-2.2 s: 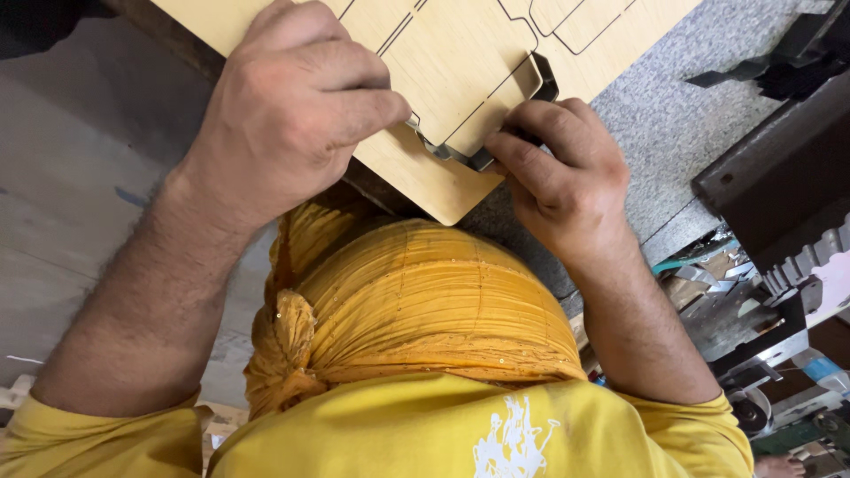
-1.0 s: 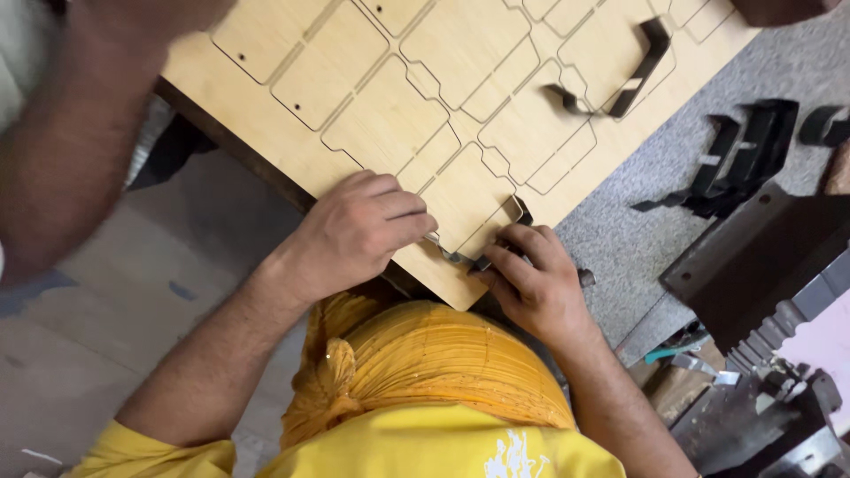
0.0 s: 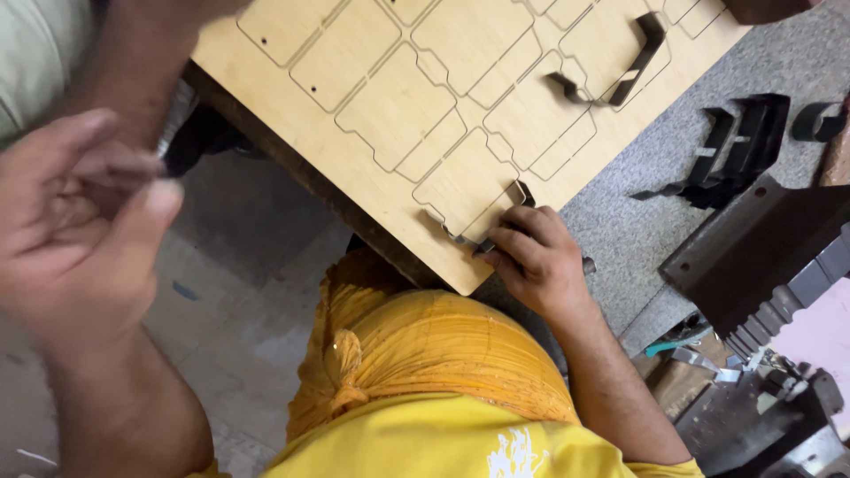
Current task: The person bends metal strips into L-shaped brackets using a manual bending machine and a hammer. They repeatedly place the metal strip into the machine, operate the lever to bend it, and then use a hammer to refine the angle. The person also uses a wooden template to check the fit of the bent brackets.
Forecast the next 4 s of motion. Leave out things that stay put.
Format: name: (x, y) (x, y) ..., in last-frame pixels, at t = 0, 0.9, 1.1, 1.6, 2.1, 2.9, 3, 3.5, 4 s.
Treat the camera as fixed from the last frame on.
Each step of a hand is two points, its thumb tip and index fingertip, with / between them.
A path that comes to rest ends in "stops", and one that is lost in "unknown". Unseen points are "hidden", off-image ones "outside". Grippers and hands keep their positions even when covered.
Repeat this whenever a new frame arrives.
bent steel strip: (483, 247) (475, 238) (471, 242) (466, 235) (469, 231) (473, 237) stops
left hand: (201, 190)/(148, 146) (320, 269)/(297, 229) (358, 236)/(346, 195) (413, 194)/(416, 197) (413, 194)/(419, 199) (419, 198)/(423, 207) (416, 200)/(422, 207) (416, 200)/(421, 207) (424, 215)/(426, 194)
right hand: (485, 254)/(491, 232) (468, 246)/(482, 225) (470, 246)/(478, 224) (476, 235)/(473, 219) (474, 241)/(475, 217) (475, 242)/(480, 222) (477, 242)/(481, 223) (491, 244)/(479, 222) (498, 240)/(490, 223)

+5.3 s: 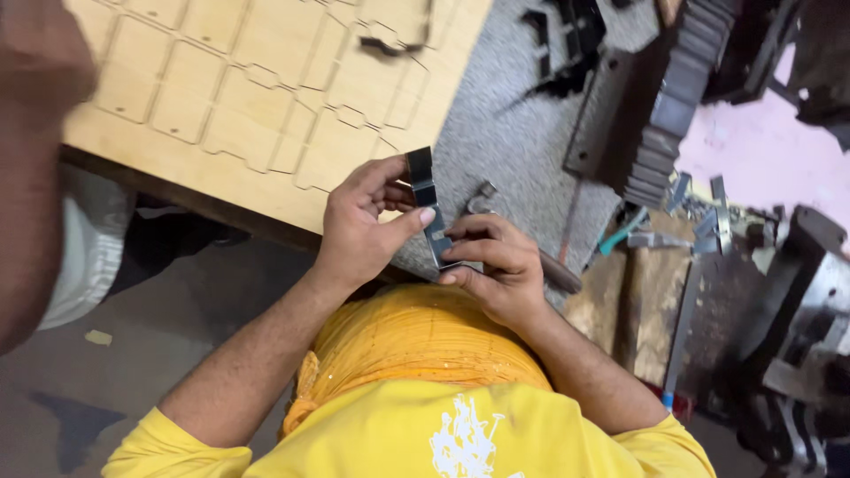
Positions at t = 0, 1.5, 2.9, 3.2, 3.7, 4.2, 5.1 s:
bent steel strip: (432, 219) (601, 218) (600, 215) (600, 220) (596, 220) (503, 197) (303, 178)
cross-peen hammer with wooden handle: (635, 285) (698, 295) (651, 301) (649, 309) (636, 294) (623, 264) (616, 241)
left hand: (426, 212)/(415, 165) (600, 189)/(612, 176) (598, 188)/(614, 174) (595, 190)/(615, 177) (593, 193)/(610, 180) (499, 169)/(502, 142) (260, 150)/(254, 143)
right hand: (441, 282)/(451, 255) (639, 368)/(675, 331) (606, 365)/(667, 325) (601, 365)/(662, 326) (601, 368)/(658, 330) (599, 316)/(633, 292) (315, 186)/(304, 164)

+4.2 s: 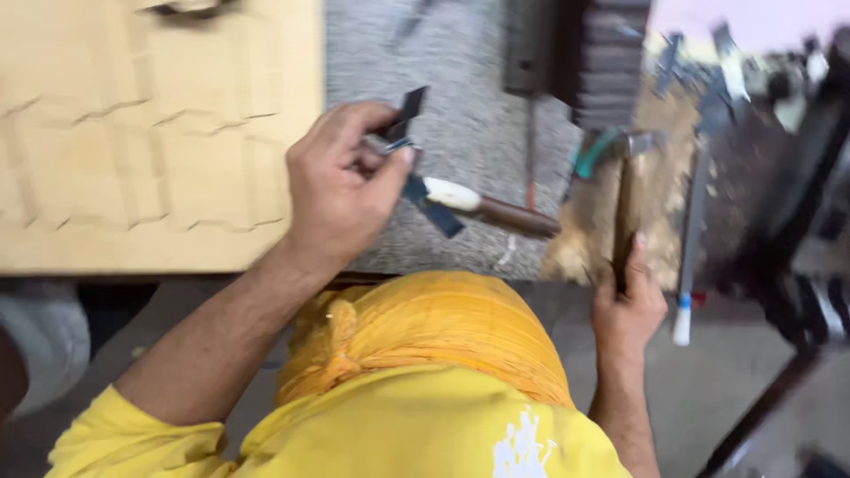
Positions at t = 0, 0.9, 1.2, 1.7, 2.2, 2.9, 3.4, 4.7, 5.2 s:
bent steel strip: (414, 183) (206, 206) (211, 204) (203, 201) (203, 194) (216, 190) (218, 193) (543, 217) hidden
cross-peen hammer with wooden handle: (630, 197) (609, 176) stops
steel lever of the bending machine: (775, 337) (775, 337) (775, 337) (775, 337) (775, 337) (775, 337) (775, 337) (775, 337) (651, 437)
left hand: (403, 149)/(393, 117) (155, 187)/(143, 184) (157, 203)/(151, 205) (147, 195)/(152, 198) (162, 198)/(159, 197) (165, 193)/(165, 195) (166, 199)/(166, 196) (467, 245)/(482, 230) (673, 173)/(675, 165)
right hand: (604, 262)/(640, 231) (227, 208)/(202, 192) (251, 200)/(219, 195) (258, 204)/(210, 192) (254, 212)/(209, 182) (263, 210)/(220, 181) (269, 215)/(225, 184) (607, 248)/(632, 237) (617, 424)/(639, 443)

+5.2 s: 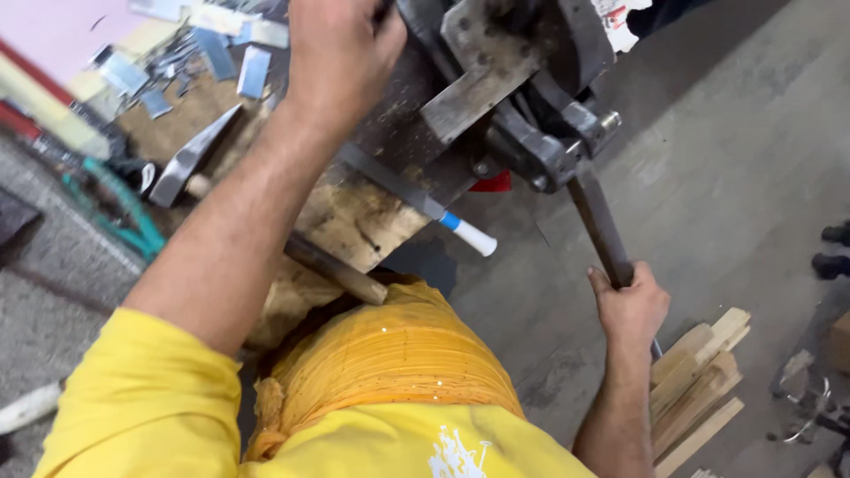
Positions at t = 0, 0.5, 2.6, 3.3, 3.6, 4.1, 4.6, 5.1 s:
bent steel strip: hidden hidden hidden (33, 374) (38, 363) (38, 364) (26, 360) (18, 360)
steel lever of the bending machine: (615, 263) (622, 284) (619, 253) (524, 249) stops
left hand: (389, 19)/(380, 9) outside unknown
right hand: (586, 269)/(620, 270) (596, 291)/(622, 296) (597, 264)/(629, 233) (118, 369)/(93, 371) (64, 362)/(27, 366) (70, 340)/(38, 354) (75, 332)/(39, 346) (77, 340)/(28, 352)

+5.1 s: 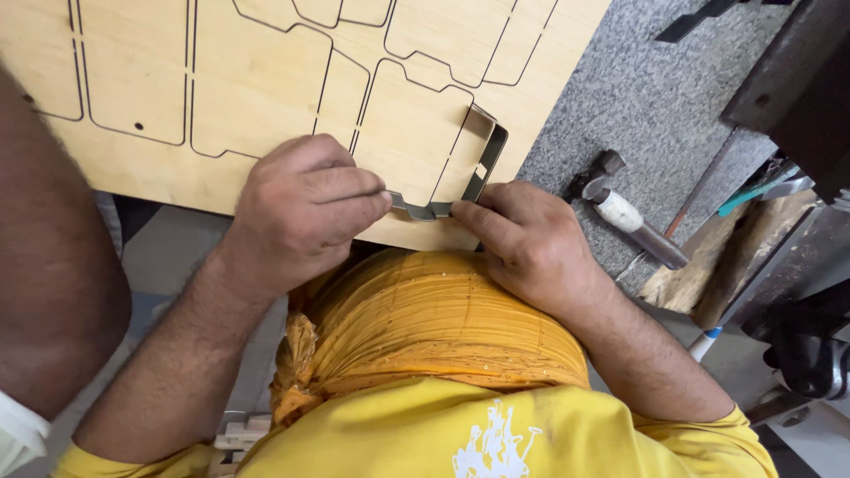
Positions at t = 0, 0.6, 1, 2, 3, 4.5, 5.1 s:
bent steel strip: (452, 208) (446, 238) (446, 242) (469, 226) (523, 244) hidden hidden
steel lever of the bending machine: (766, 470) (766, 470) (766, 470) (766, 470) (766, 470) outside (648, 476)
left hand: (378, 197)/(389, 200) (378, 221)/(380, 227) (379, 228)/(382, 229) (396, 209)/(411, 199) (463, 273)/(454, 225) unknown
right hand: (489, 237)/(459, 207) (478, 243)/(457, 228) (467, 249)/(456, 233) (481, 229)/(476, 217) (516, 276)/(522, 266) (634, 471)/outside (629, 464)/(628, 468)

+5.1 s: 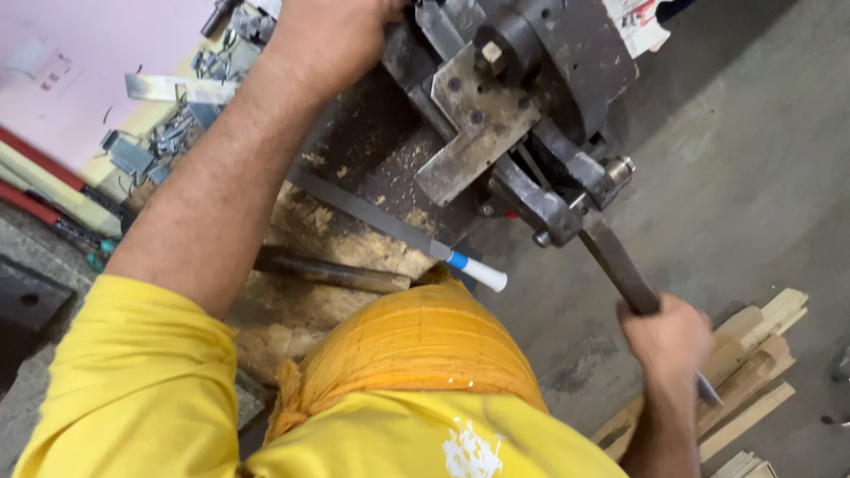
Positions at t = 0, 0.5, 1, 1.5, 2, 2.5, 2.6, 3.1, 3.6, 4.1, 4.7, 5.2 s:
bent steel strip: hidden hidden (97, 406) (80, 405) (90, 378) (98, 381) (98, 380) (100, 379) (98, 384) (94, 383) stops
steel lever of the bending machine: (640, 299) (604, 273) hidden hidden hidden hidden hidden hidden hidden hidden hidden hidden
right hand: (619, 300)/(635, 300) (577, 276)/(612, 247) (149, 417)/(110, 418) (82, 400)/(62, 406) (108, 374)/(62, 379) (110, 377)/(68, 378) stops

